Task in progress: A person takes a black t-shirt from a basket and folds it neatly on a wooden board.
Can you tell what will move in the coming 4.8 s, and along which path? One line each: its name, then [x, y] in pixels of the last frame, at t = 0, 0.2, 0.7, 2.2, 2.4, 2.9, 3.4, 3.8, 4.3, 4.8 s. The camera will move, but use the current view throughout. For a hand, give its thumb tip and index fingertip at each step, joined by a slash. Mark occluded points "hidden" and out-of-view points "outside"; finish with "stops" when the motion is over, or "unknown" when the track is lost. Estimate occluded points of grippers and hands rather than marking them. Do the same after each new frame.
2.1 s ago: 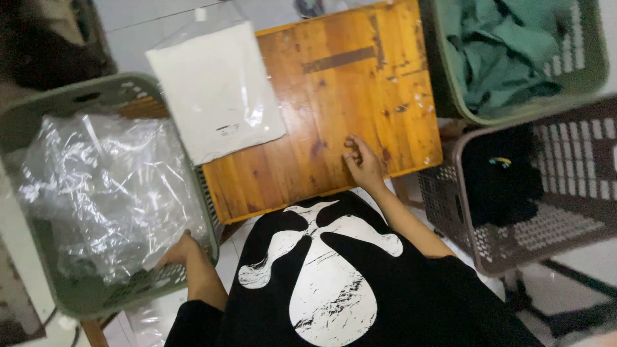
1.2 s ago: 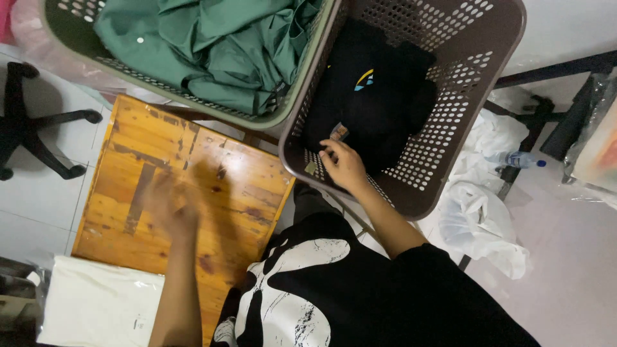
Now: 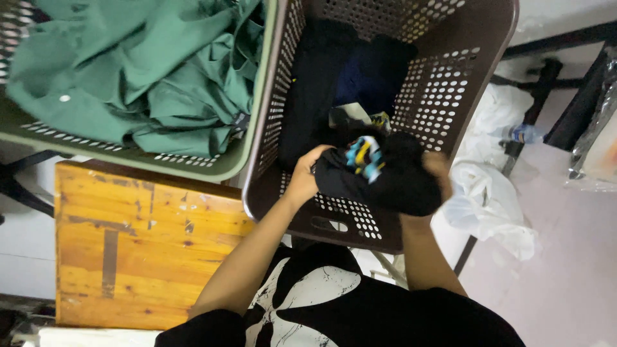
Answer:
black t-shirt with colorful geometric print: [374, 173] [369, 181] outside [145, 325] outside [153, 337] outside [175, 315] [171, 317] [163, 333]
left hand: [343, 175]/[340, 153] [278, 207]/[279, 179] outside outside outside outside outside outside outside outside
right hand: [419, 167]/[423, 164] [456, 169]/[462, 160] outside outside outside [246, 329]/[210, 334] [219, 319]/[217, 323] [225, 318]/[210, 311] [230, 318]/[186, 298] [207, 297]/[202, 297]

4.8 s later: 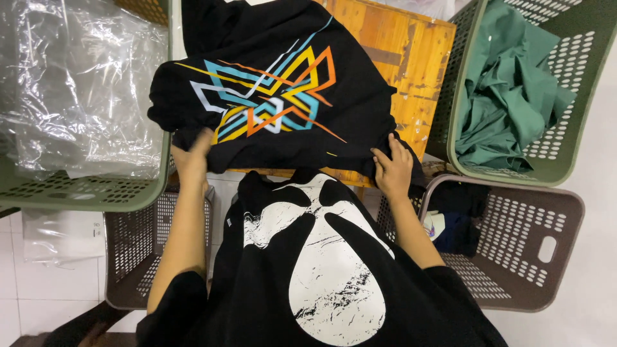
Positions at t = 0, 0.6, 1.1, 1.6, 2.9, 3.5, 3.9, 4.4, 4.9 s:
black t-shirt with colorful geometric print: [280, 94] [282, 91] [282, 86] [333, 37] [286, 77] [290, 96] [286, 103] [291, 98] [290, 91]
left hand: [217, 126]/[184, 132] [168, 130]/[145, 113] [152, 90]/[166, 89] unknown
right hand: [376, 157]/[372, 151] [378, 163]/[389, 136] [422, 125]/[419, 118] [551, 77]/[564, 54] [429, 160]/[422, 138] [416, 198]/[406, 176] [423, 197]/[411, 174] [423, 196]/[412, 172] [421, 190]/[411, 169]

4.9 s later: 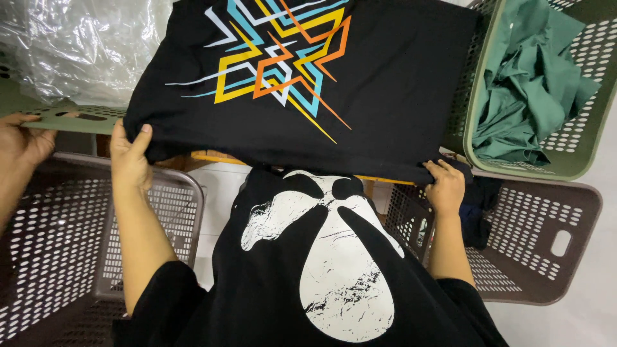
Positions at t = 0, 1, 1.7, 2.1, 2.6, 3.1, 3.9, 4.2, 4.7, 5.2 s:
black t-shirt with colorful geometric print: [304, 82] [310, 81] [289, 76] [300, 88] [301, 92] [304, 89] [310, 78] [317, 55] [317, 62] [309, 68]
left hand: [149, 126]/[140, 117] [197, 117]/[162, 94] [94, 104]/[50, 86] [146, 146]/[129, 166] [130, 162]/[120, 176] [120, 161]/[119, 158] [100, 92]/[103, 91] outside [170, 67]/[168, 69] [133, 96]/[126, 102]
right hand: [436, 183]/[425, 163] [431, 176]/[421, 156] [447, 166]/[441, 139] [436, 192]/[421, 174] [440, 201]/[425, 177] [448, 210]/[433, 179] [474, 170]/[465, 149] [464, 107]/[480, 81] [406, 140]/[408, 118] [410, 148]/[406, 126]

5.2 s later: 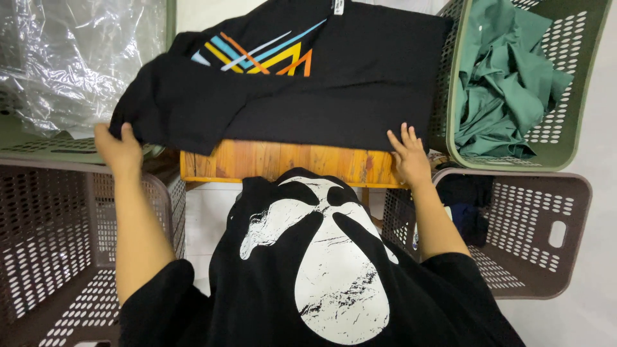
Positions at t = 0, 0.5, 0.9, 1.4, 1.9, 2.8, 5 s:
black t-shirt with colorful geometric print: [289, 85] [295, 88] [300, 79] [299, 79] [279, 92] [282, 104] [314, 39]
left hand: [123, 124]/[117, 131] [120, 64]/[123, 64] [153, 57]/[149, 52] [156, 102]/[129, 112] [65, 132]/[50, 135] [78, 170]/[48, 132] outside
right hand: [395, 152]/[389, 132] [392, 158]/[386, 137] [389, 158]/[387, 136] [401, 157]/[400, 132] [407, 171]/[395, 148] [412, 168]/[417, 153] [594, 101]/[605, 84]

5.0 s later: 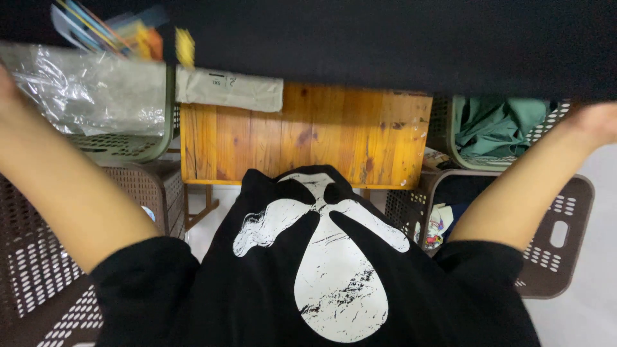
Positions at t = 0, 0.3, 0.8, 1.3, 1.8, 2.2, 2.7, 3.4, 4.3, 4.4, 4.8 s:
black t-shirt with colorful geometric print: [318, 43] [288, 85] [287, 86] [300, 83] [303, 87] [297, 89] [289, 93] [289, 92] [294, 98] [298, 101] [304, 106]
left hand: outside [88, 88]/[94, 80] [99, 127]/[84, 109] [107, 117]/[68, 114] [269, 150]/[268, 128] [256, 153]/[246, 131] [227, 153]/[199, 136] [245, 136]/[240, 119] [258, 149]/[252, 126] [263, 156]/[256, 132] [218, 164]/[198, 147]
right hand: [601, 104]/[612, 86] [480, 126]/[469, 116] [454, 145]/[467, 136] [443, 151]/[462, 130] [380, 154]/[396, 133] [402, 153]/[413, 135] [379, 148]/[390, 128] [368, 123]/[366, 102] [364, 152]/[371, 130] [370, 154]/[377, 133] [376, 153]/[386, 132]

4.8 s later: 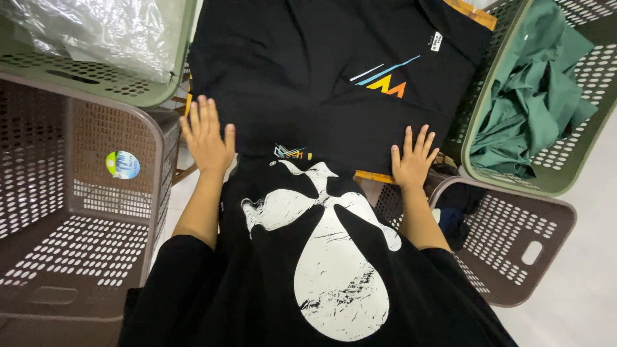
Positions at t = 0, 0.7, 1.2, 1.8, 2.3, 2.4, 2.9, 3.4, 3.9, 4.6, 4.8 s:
black t-shirt with colorful geometric print: [333, 79] [326, 74] [339, 67] [335, 55] [337, 54] [336, 59] [337, 67] [340, 65] [342, 68] [347, 71] [341, 70]
left hand: [227, 123]/[209, 99] [182, 131]/[183, 137] [210, 127]/[191, 123] [291, 2]/outside [254, 30]/[255, 9] [242, 63]/[252, 55] [258, 75]/[246, 65] [245, 41]/[233, 34] [280, 107]/[284, 80] [236, 115]/[211, 101] [233, 116]/[194, 133]
right hand: [393, 145]/[408, 126] [391, 146]/[406, 126] [391, 129]/[402, 118] [343, 27]/[354, 21] [355, 87]/[359, 81] [344, 115]/[345, 108] [329, 104]/[342, 97] [356, 83]/[353, 86] [316, 122]/[319, 95] [418, 173]/[434, 168] [418, 184]/[415, 193]

